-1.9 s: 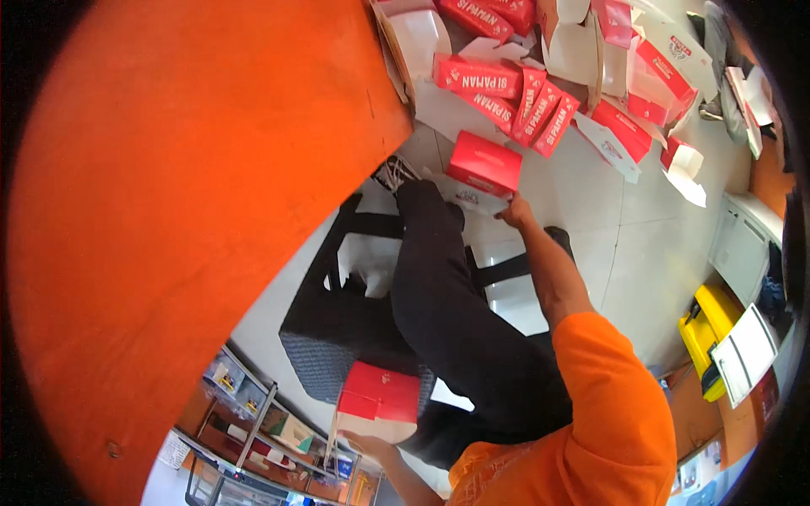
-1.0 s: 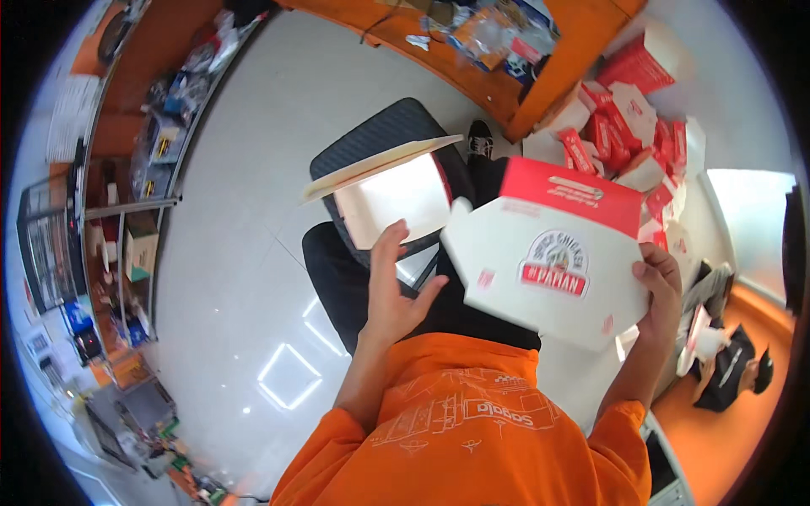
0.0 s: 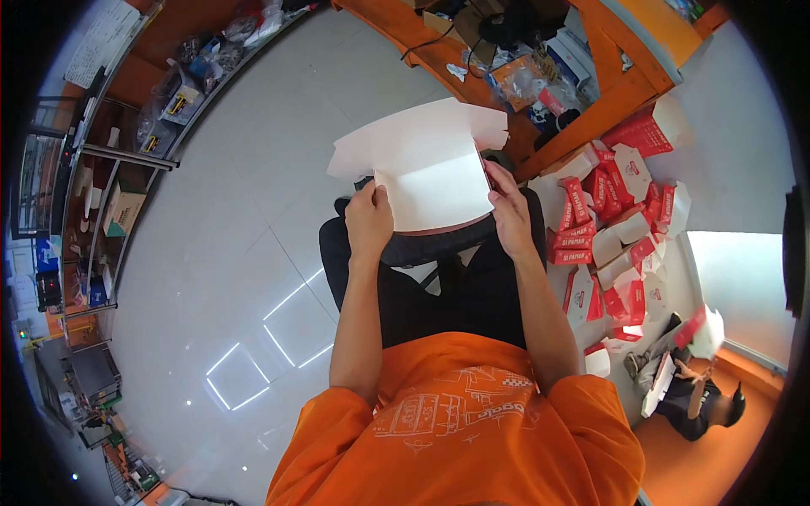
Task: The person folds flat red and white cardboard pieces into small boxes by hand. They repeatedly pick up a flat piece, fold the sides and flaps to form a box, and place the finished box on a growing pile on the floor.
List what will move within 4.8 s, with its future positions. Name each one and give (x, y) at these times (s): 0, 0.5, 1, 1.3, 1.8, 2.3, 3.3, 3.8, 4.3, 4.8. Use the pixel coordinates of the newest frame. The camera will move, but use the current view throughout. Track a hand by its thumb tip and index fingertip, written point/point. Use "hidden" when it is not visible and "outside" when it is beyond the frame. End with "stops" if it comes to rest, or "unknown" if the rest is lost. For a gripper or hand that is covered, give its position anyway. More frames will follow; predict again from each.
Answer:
stack of nested red and white boxes: (433, 202) (432, 197) (428, 176) (423, 181) (419, 184) (411, 186) (415, 190) (391, 202) (400, 197) (352, 233)
red and white cardboard box: (430, 180) (428, 176) (422, 171) (413, 177) (411, 182) (404, 184) (405, 187) (383, 198) (396, 194) (346, 232)
left hand: (381, 185)/(380, 184) (375, 187)/(373, 181) (460, 220)/(480, 180) (441, 221)/(459, 199) (439, 231)/(456, 208) (434, 237)/(452, 210) (417, 179)/(436, 168) (410, 202)/(420, 196) (359, 216)/(342, 196) (301, 228)/(296, 216)
right hand: (487, 198)/(484, 164) (483, 210)/(483, 168) (470, 212)/(471, 172) (461, 204)/(464, 178) (457, 204)/(457, 188) (448, 198)/(455, 180) (447, 203)/(441, 178) (428, 190)/(431, 184) (435, 199)/(437, 184) (549, 191)/(548, 190)

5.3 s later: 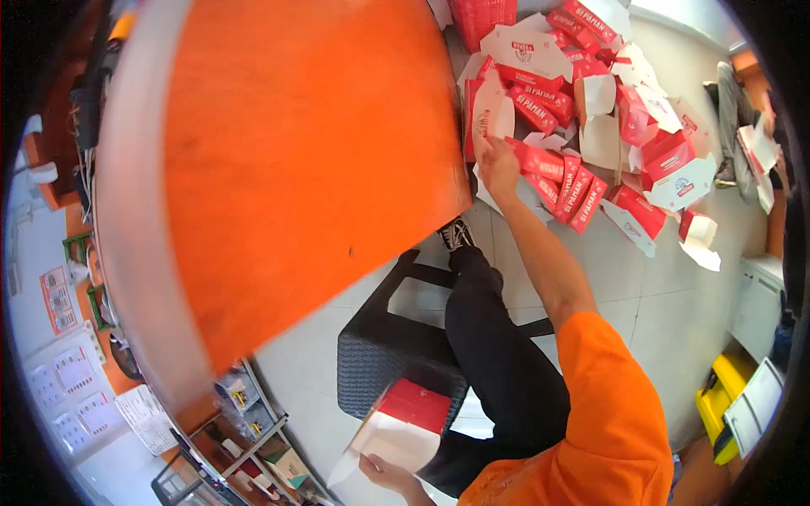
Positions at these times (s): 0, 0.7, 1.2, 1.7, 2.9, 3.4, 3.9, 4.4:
stack of nested red and white boxes: (402, 428) (364, 471) (364, 471) (397, 438) (385, 440) (391, 444) (384, 442) (387, 438)
red and white cardboard box: (399, 430) (364, 471) (364, 471) hidden hidden hidden hidden hidden
red and white cardboard box: (489, 111) (427, 505) (405, 456) (377, 436) (379, 438) (390, 442) (381, 444) (384, 439)
left hand: (369, 454)/(365, 451) (479, 447)/(403, 447) (407, 444)/(388, 442) (376, 432)/(368, 421) (440, 423)/(432, 416) (454, 419)/(449, 414) (410, 414)/(409, 406) (410, 404)/(413, 398)
right hand: (488, 153)/(489, 136) (503, 488)/(485, 461) outside (427, 408)/(405, 374) (434, 380)/(413, 371) (435, 393)/(415, 385) (426, 389)/(407, 385) (419, 386)/(414, 385)

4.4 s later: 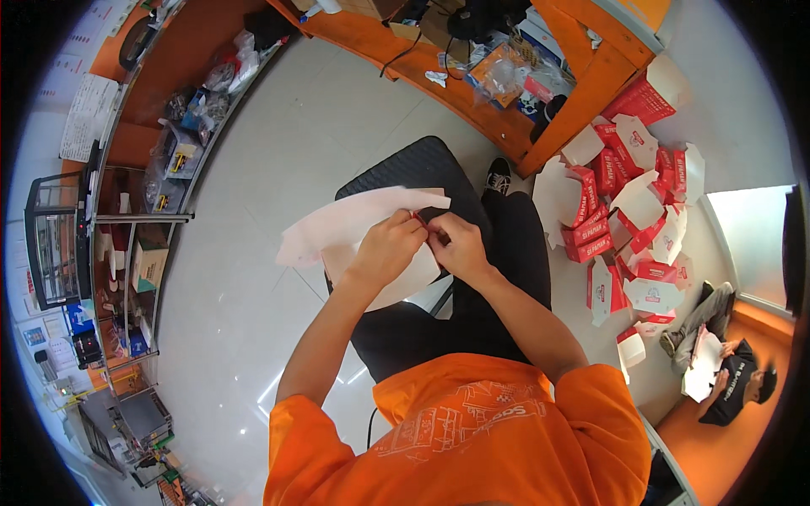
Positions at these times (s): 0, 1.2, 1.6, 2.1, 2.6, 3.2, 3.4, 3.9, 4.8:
stack of nested red and white boxes: (373, 247) (383, 253) (371, 245) (333, 272) (350, 265) (345, 260) (342, 258) (410, 242) (387, 227)
red and white cardboard box: (370, 244) (385, 248) (367, 242) (326, 273) (341, 267) (355, 253) hidden hidden hidden
red and white cardboard box: (567, 190) (567, 190) (567, 190) (563, 197) (567, 202) (439, 246) (408, 224) (409, 219) (390, 216)
left hand: (411, 240)/(417, 236) (337, 260)/(333, 251) (314, 267)/(318, 258) (294, 283)/(298, 294) (308, 277)/(316, 276) (405, 288)/(369, 254) (376, 263)/(355, 242) (371, 249)/(360, 236) (448, 250)/(451, 220)
right hand: (430, 232)/(432, 225) (432, 226)/(430, 213) (457, 231)/(460, 222) (547, 229)/(552, 226) (582, 238)/(584, 237) (461, 311)/(455, 312) (441, 294)/(434, 286) (452, 255)/(454, 211) (456, 221)/(451, 168)

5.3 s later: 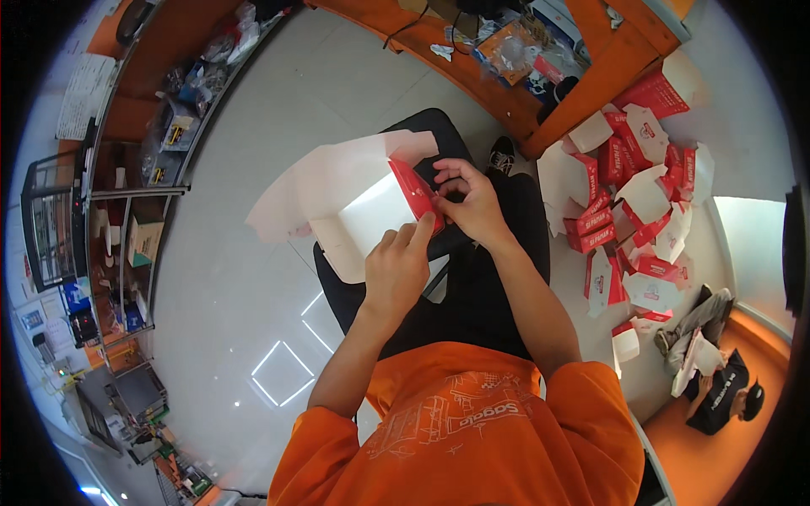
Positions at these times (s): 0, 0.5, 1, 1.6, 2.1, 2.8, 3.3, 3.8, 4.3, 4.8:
stack of nested red and white boxes: (367, 215) (363, 210) (363, 208) (351, 220) (339, 217) (328, 227) (339, 214) (335, 216) (355, 195) (319, 226)
red and white cardboard box: (362, 210) (369, 201) (365, 203) (357, 214) (343, 212) (331, 220) (340, 208) (334, 213) (384, 179) (342, 210)
left hand: (417, 242)/(427, 217) (413, 244)/(426, 225) (412, 253)/(416, 244) (411, 262)/(413, 253) (390, 191)/(380, 198) (377, 200)/(369, 204) (326, 208)/(316, 203) (286, 214)/(292, 227) (308, 218)/(311, 223) (299, 257)/(290, 249)
right hand: (433, 203)/(434, 166) (427, 217)/(419, 179) (422, 223)/(417, 185) (412, 226)/(411, 194) (399, 213)/(406, 193) (383, 217)/(392, 204) (383, 222)/(395, 185) (377, 225)/(387, 190) (416, 204)/(428, 170) (573, 196)/(591, 181)

